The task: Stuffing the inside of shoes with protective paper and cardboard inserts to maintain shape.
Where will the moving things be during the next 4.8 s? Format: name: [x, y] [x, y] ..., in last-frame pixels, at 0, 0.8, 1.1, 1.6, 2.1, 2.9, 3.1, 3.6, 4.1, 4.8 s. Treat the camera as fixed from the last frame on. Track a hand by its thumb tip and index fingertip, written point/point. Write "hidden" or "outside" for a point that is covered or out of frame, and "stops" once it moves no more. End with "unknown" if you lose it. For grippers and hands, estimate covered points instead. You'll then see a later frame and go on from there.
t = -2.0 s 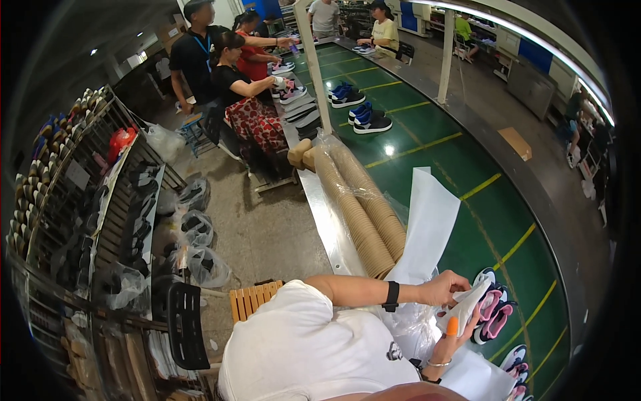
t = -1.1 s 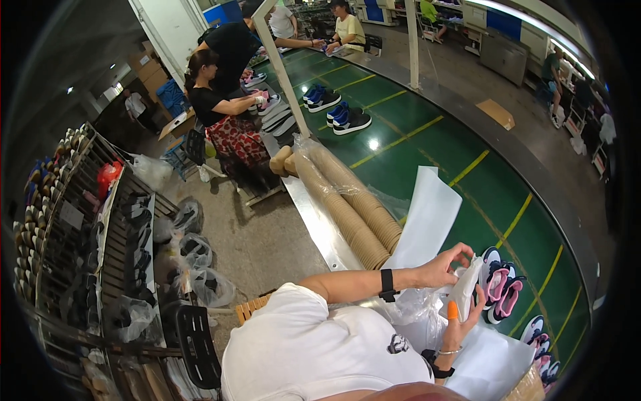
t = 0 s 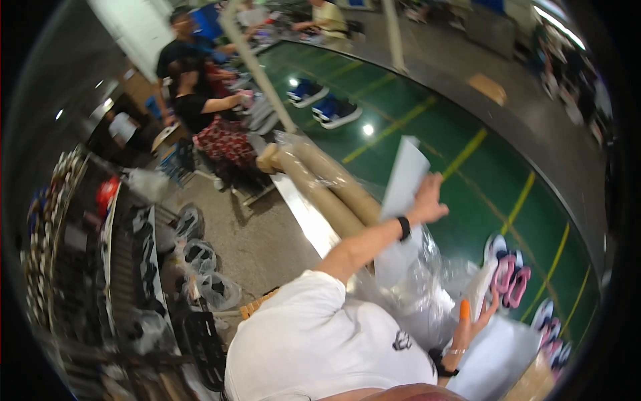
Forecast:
paper-wrapped shoe insert: [479, 291] [516, 310] [520, 321] [519, 303] [492, 263] [499, 273] [501, 275] [504, 280] stops
pair of pink, white and navy sneakers: [508, 273] [508, 273] [512, 268] [468, 241] [479, 225] [479, 249] [479, 255] [504, 291] stops
white tissue paper sheet: [403, 200] [402, 206] [480, 241] [442, 202] [439, 250] [437, 231] [439, 228] [489, 308] outside outside
left hand: [445, 208]/[439, 175] [437, 206]/[442, 200] [499, 284]/[510, 286] [462, 244]/[467, 247] [477, 261]/[485, 262] [485, 261]/[487, 258] [485, 261]/[488, 256] [523, 289]/[526, 285] [452, 379]/[465, 375] outside
right hand: [466, 300]/[495, 287] [504, 319]/[526, 317] [507, 325]/[524, 331] [508, 309]/[520, 313] [481, 275]/[490, 275] [477, 269]/[492, 264] [478, 273]/[494, 265] [480, 299]/[500, 288] outside/[449, 399] outside

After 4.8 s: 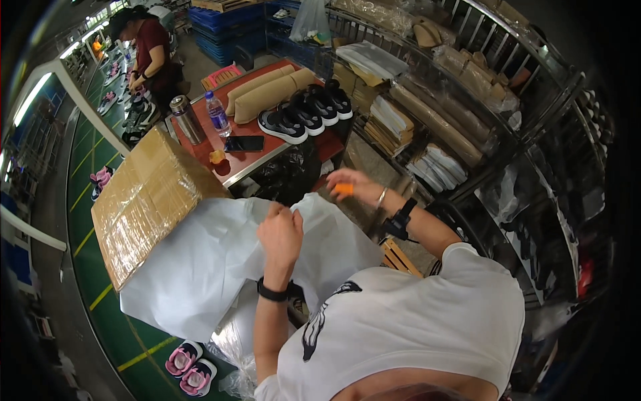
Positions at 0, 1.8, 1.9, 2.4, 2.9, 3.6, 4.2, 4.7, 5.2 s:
white tissue paper sheet: [320, 241] [244, 372] [259, 394] outside outside [268, 397] outside outside outside
pair of black sneakers: [290, 120] [165, 400] outside outside outside stops
pair of black sneakers: [329, 101] [115, 223] [151, 370] outside outside stops
left hand: [296, 214]/[289, 215] [177, 385]/[169, 385] outside outside outside [297, 400]/outside outside outside [271, 389]/[243, 398]
right hand: [336, 187]/[330, 178] [190, 213]/[171, 203] [192, 346]/[176, 344] outside [145, 394]/[136, 380] [285, 397]/[281, 397] outside outside outside

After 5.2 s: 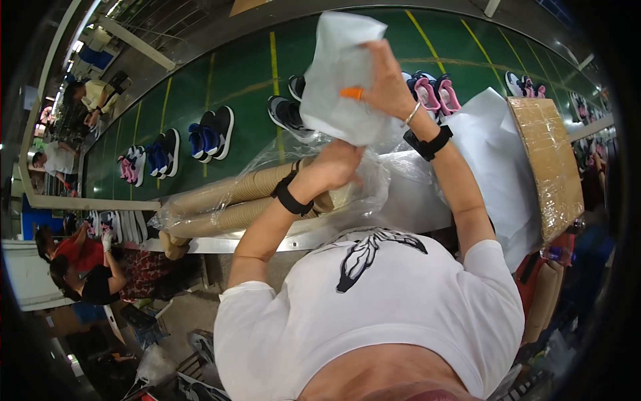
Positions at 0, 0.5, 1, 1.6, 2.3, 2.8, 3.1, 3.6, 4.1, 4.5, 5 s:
white tissue paper sheet: [343, 80] [414, 64] [390, 61] [335, 77] [332, 80] [378, 63] [374, 67] [368, 63] [353, 91] stops
pair of black sneakers: [346, 73] [346, 73] [346, 73] [346, 73] [346, 73] [346, 73] [373, 61] [375, 68] [379, 82] [358, 101] [358, 101]
brown cardboard shoe insert: [359, 92] [428, 97] [445, 90] [391, 94] [349, 94] [383, 79] [379, 83] hidden hidden hidden hidden
brown cardboard shoe insert: hidden hidden hidden hidden hidden hidden hidden hidden hidden [305, 186] [323, 188]
left hand: [363, 178]/[364, 142] [386, 82]/[402, 80] [352, 87]/[341, 88] [362, 84]/[358, 79] [346, 93]/[343, 81] [340, 67]/[336, 66] [366, 72]/[358, 62] [368, 72]/[366, 66] [327, 86]/[327, 79] [297, 192]/[295, 176] [320, 202]/[301, 164]
right hand: [345, 93]/[362, 45] [402, 89]/[461, 72] [448, 81]/[473, 79] [380, 89]/[400, 64] [351, 100]/[355, 73] [386, 90]/[393, 79] [383, 88]/[390, 78] [382, 80]/[382, 78] [383, 84]/[388, 75] [337, 137]/[338, 134] [343, 201]/[344, 196]

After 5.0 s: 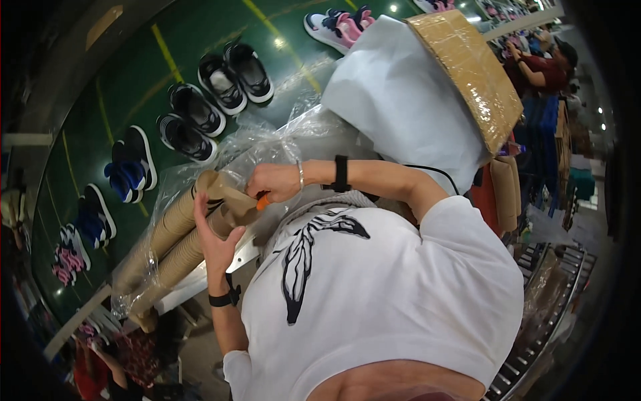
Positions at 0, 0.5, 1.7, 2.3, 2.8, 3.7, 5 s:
pair of black sneakers: [235, 78] [235, 78] [235, 78] [235, 78] [238, 65] [243, 66] [246, 51]
brown cardboard shoe insert: [236, 204] [312, 157] [294, 85] [248, 62] [272, 53] hidden hidden
white tissue paper sheet: [401, 100] [388, 92] [245, 58] [240, 65] [267, 55] hidden [280, 45]
white tissue paper sheet: hidden hidden hidden hidden hidden [356, 83] [380, 98]
left hand: [241, 222]/[201, 193] [315, 177]/[315, 161] [272, 54]/[276, 40] [244, 76]/[248, 63] [241, 56]/[230, 48] [228, 63]/[216, 43] [312, 198]/[311, 190]
right hand: [263, 206]/[261, 199] [407, 88]/[410, 80] [287, 67]/[336, 2] [254, 84]/[255, 40] [285, 68]/[278, 49] [260, 55]/[260, 29] [401, 93]/[407, 72]

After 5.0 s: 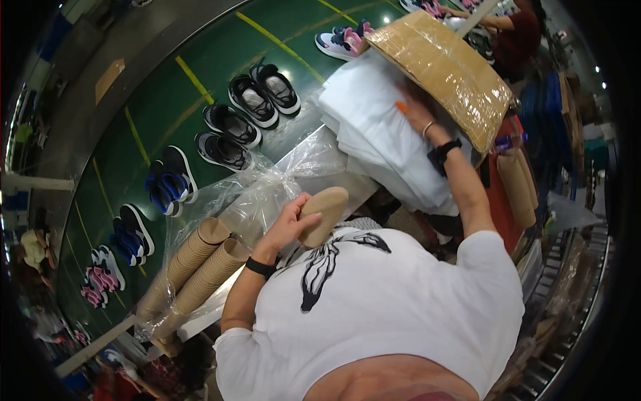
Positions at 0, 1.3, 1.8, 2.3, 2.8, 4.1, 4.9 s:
pair of black sneakers: [228, 137] [228, 137] [228, 137] [228, 137] [224, 130] [239, 124] [248, 112]
brown cardboard shoe insert: [322, 215] [290, 46] [263, 116] [240, 151] [253, 141] hidden hidden
white tissue paper sheet: [376, 115] [268, 91] [248, 127] [245, 153] [253, 143] hidden hidden
left hand: [317, 215]/[316, 209] [352, 176]/[357, 148] [258, 146]/[248, 126] [259, 160]/[255, 146] [230, 147]/[216, 138] [197, 214]/[193, 207] [231, 270]/[210, 254]
right hand: [392, 106]/[394, 85] [270, 76]/[272, 18] [230, 154]/[246, 88] [231, 152]/[228, 129] [264, 152]/[258, 131] [243, 135]/[237, 115] [227, 259]/[225, 257]

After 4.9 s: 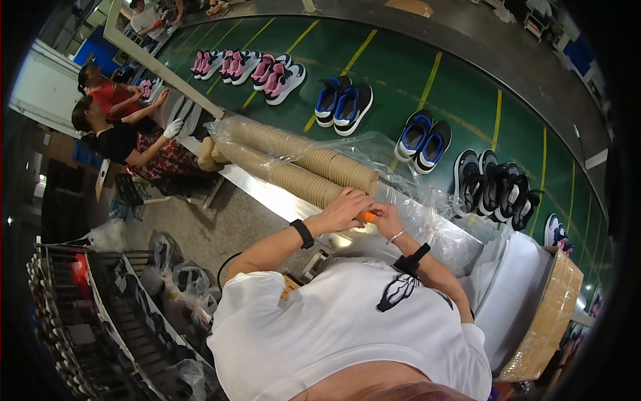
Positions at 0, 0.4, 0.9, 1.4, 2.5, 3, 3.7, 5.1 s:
pair of black sneakers: [477, 182] [477, 182] [477, 182] [477, 182] [477, 182] [477, 182] [491, 194] [505, 183]
brown cardboard shoe insert: [359, 208] [402, 234] [473, 266] hidden [518, 281] [525, 212] hidden hidden
white tissue paper sheet: [511, 296] [511, 296] [502, 290] [537, 260] [534, 272] [529, 205] hidden hidden
left hand: [362, 226]/[375, 203] [393, 244]/[410, 216] [469, 279]/[475, 268] [501, 275]/[513, 264] [511, 267]/[520, 258] [512, 195]/[512, 181] [509, 189]/[511, 184] [467, 163]/[471, 154]
right hand: [367, 217]/[367, 214] [420, 249]/[419, 246] [513, 297]/[517, 288] [516, 256]/[543, 239] [534, 249]/[537, 253] [519, 230]/[530, 217] [512, 207]/[520, 191] [427, 330]/[434, 333]

